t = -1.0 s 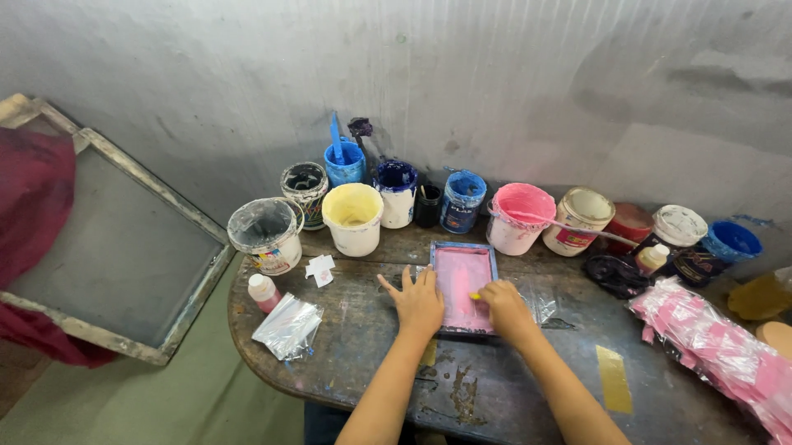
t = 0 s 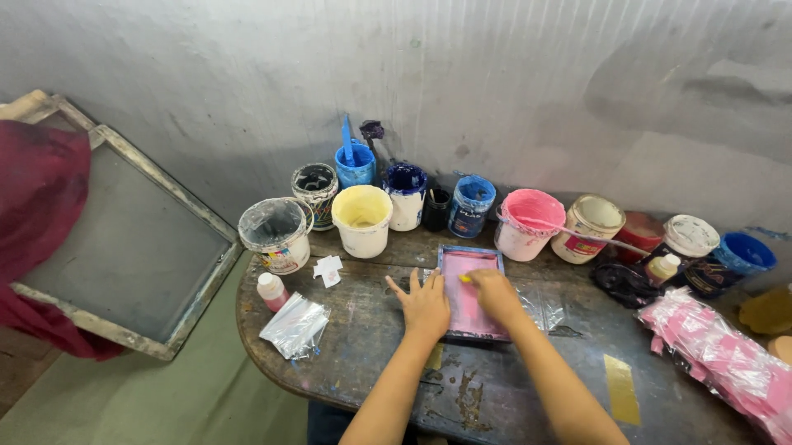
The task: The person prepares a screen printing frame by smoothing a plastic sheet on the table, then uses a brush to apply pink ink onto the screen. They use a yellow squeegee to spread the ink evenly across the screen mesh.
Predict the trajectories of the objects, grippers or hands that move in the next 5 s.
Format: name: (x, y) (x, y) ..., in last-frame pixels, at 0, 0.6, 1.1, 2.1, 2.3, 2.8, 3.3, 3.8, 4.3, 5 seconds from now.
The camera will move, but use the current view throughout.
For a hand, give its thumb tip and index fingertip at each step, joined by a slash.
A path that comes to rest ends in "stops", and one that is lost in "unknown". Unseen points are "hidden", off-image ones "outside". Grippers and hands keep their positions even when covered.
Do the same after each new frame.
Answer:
small yellow squeegee: (467, 279) (473, 307) (458, 257) (469, 282) (470, 259) (465, 314) (482, 268) (480, 298) (487, 293) (489, 314)
left hand: (440, 292)/(442, 283) (443, 289)/(443, 281) (457, 339)/(442, 307) (458, 335)/(442, 308) (458, 335)/(442, 315) (459, 334)/(442, 316) (459, 334)/(443, 316) (459, 334)/(442, 312) stops
right hand: (476, 281)/(463, 276) (485, 314)/(472, 311) (453, 262)/(454, 258) (485, 286)/(465, 287) (468, 261)/(465, 260) (484, 321)/(467, 318) (493, 271)/(477, 271) (491, 307)/(476, 299) (506, 300)/(484, 299) (509, 320)/(489, 314)

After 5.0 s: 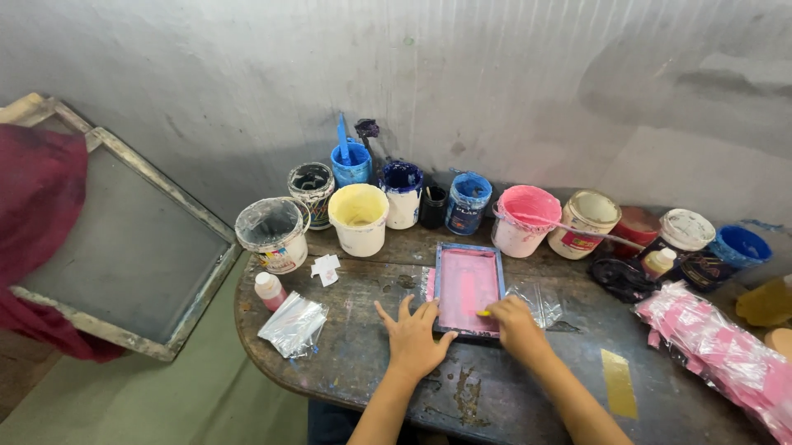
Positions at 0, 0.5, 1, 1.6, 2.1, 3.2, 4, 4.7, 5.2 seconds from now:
small yellow squeegee: (485, 313) (465, 316) (465, 275) (472, 305) (474, 284) (460, 292) (482, 270) (463, 303) (464, 317)
left hand: (455, 334)/(438, 307) (455, 334)/(437, 308) (454, 335)/(438, 316) (454, 334)/(438, 318) (456, 334)/(438, 322) (456, 332)/(439, 308) (444, 294)/(441, 279) stops
right hand: (505, 319)/(485, 313) (470, 321)/(462, 321) (467, 279)/(461, 271) (486, 309)/(472, 309) (483, 293)/(472, 285) (472, 299)/(457, 294) (488, 273)/(478, 269) (473, 304)/(459, 302) (477, 324)/(463, 317)

